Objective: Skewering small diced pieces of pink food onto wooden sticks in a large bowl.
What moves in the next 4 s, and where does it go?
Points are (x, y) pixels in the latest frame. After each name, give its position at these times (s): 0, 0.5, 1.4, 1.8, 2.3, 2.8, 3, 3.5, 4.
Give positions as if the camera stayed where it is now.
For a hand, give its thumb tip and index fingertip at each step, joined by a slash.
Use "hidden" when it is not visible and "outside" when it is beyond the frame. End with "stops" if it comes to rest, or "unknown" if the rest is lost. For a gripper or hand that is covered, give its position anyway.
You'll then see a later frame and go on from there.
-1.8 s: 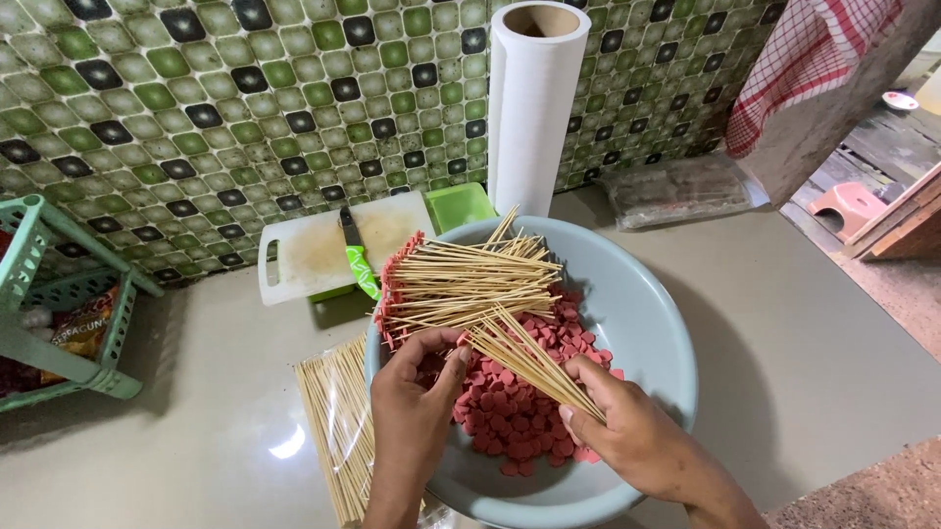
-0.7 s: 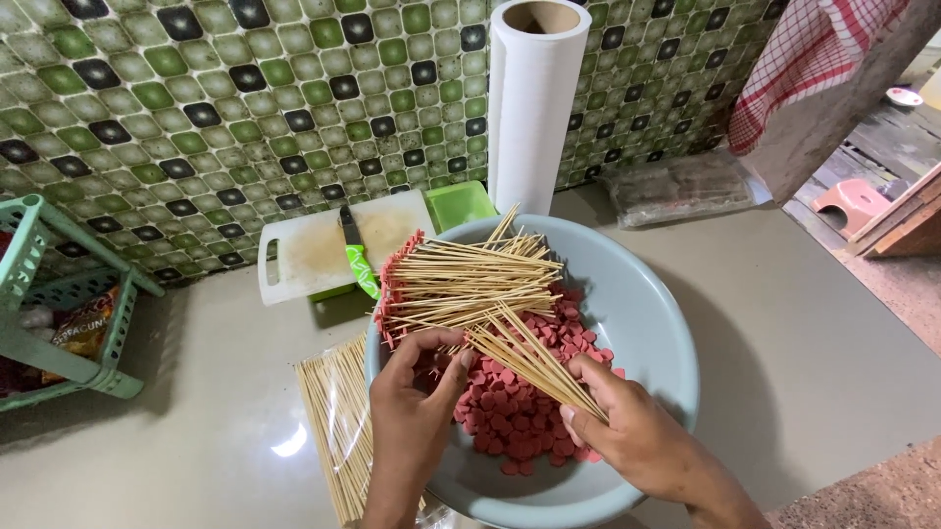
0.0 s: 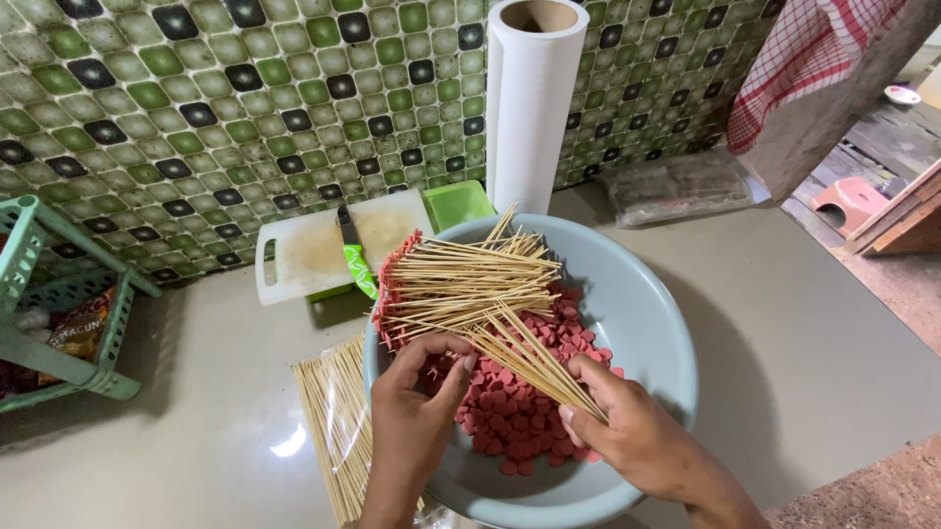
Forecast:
bundle of wooden skewers: (543, 367) (545, 367) (556, 321) (495, 231) (453, 213) (460, 214) (463, 212) (465, 205) (466, 189)
pink food slice: (470, 348) (471, 346) (478, 315) hidden hidden hidden hidden hidden hidden
left hand: (468, 360)/(471, 355) (475, 362)/(461, 349) (480, 363)/(470, 357) (477, 363)/(474, 360) (459, 351)/(448, 318) (462, 354)/(457, 324) (462, 352)/(459, 325) stops
right hand: (562, 408)/(552, 401) (561, 406)/(556, 403) (567, 367)/(550, 362) (505, 256)/(528, 281) (474, 237)/(497, 249) (482, 237)/(499, 241) (493, 236)/(502, 237) (490, 232)/(505, 236) (497, 222)/(510, 233)

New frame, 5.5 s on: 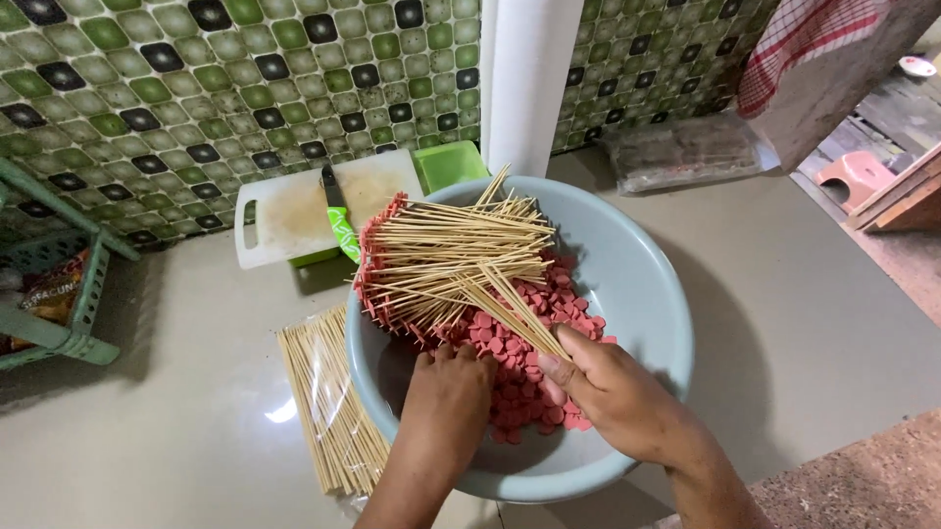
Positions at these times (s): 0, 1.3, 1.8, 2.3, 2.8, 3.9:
pink food slice: hidden (479, 330) (449, 299) stops
left hand: (476, 389)/(484, 382) (481, 331)/(480, 334) (453, 306)/(455, 299) (451, 310)/(451, 294) stops
right hand: (541, 353)/(559, 393) (550, 353)/(535, 343) (549, 364)/(529, 337) (551, 367)/(523, 333) (554, 365)/(526, 342) (557, 368)/(530, 351)

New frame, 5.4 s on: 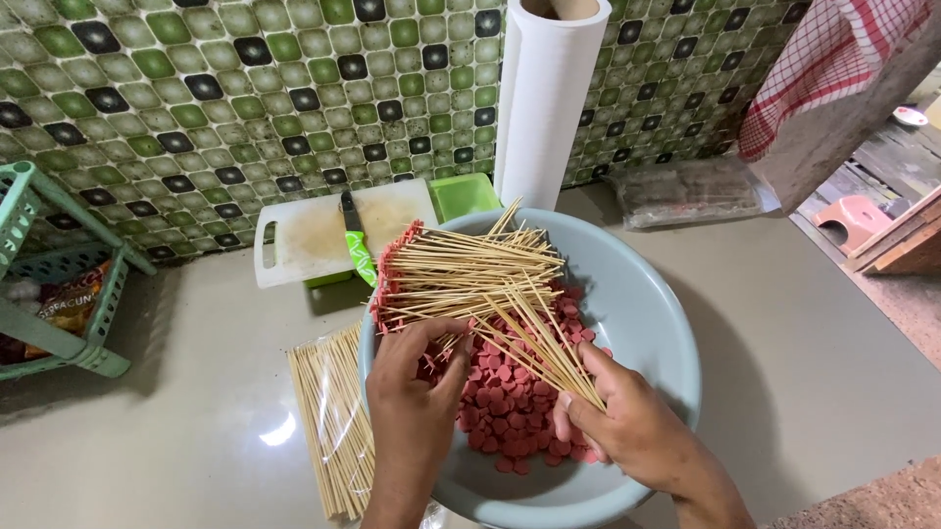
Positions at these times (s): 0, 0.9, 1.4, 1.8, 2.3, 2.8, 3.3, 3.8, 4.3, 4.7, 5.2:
bundle of wooden skewers: (554, 353) (555, 349) (549, 329) (508, 243) (462, 211) (460, 202) (464, 192) (476, 179) (530, 255) (541, 322) (540, 338)
left hand: (467, 351)/(466, 330) (475, 347)/(463, 338) (468, 343)/(461, 338) (457, 341)/(455, 343) (464, 339)/(463, 344) (466, 341)/(466, 343) (466, 341)/(466, 345) (469, 344)/(468, 349) (496, 370)/(500, 366) (503, 414)/(518, 408) (504, 448)/(512, 440)
right hand: (568, 401)/(564, 399) (569, 400)/(553, 391) (555, 367)/(560, 384) (520, 271)/(528, 290) (486, 241)/(492, 229) (496, 234)/(497, 223) (504, 229)/(499, 218) (507, 220)/(512, 227) (540, 297)/(532, 311) (552, 374)/(553, 394) (553, 386)/(546, 400)

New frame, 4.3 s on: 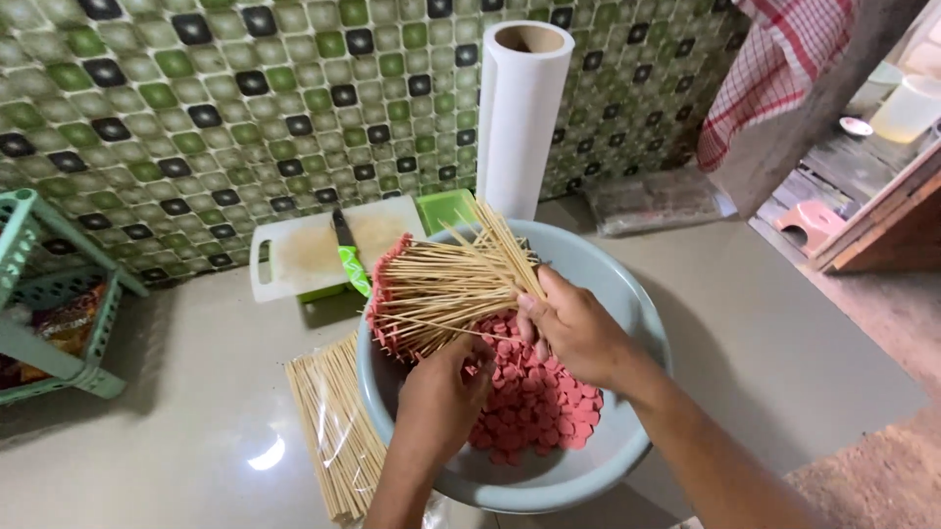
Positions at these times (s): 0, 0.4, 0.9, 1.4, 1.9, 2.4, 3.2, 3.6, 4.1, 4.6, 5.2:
bundle of wooden skewers: (512, 259) (525, 319) (524, 335) (530, 336) (519, 342) (521, 343) (534, 342) (528, 351) stops
pink food slice: hidden hidden hidden hidden hidden hidden (470, 336) (456, 324) (444, 318) stops
left hand: (486, 366)/(489, 363) (494, 408)/(508, 401) (496, 442)/(503, 434) (484, 430)/(501, 434) (491, 433)/(496, 412) (478, 375)/(492, 370) (471, 337)/(476, 337) (460, 329)/(465, 327) (447, 325)/(445, 312) stops
right hand: (522, 296)/(516, 309) (537, 366)/(538, 384) (539, 377)/(533, 391) (542, 377)/(534, 389) (536, 382)/(516, 362) (538, 382)/(516, 368) (540, 385)/(522, 364) (539, 389)/(532, 350) (538, 391)/(528, 378) (538, 394)/(527, 365) (538, 393)/(535, 389)

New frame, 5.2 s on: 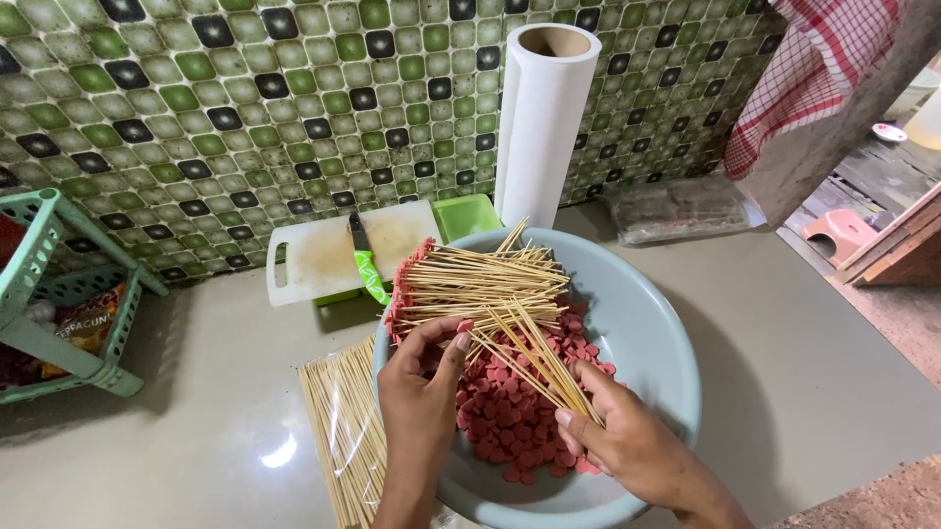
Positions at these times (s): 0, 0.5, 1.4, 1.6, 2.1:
right hand: (558, 410)/(554, 406) (559, 411)/(548, 382) (559, 409)/(561, 410) (559, 411)/(553, 399) (558, 410)/(557, 407)

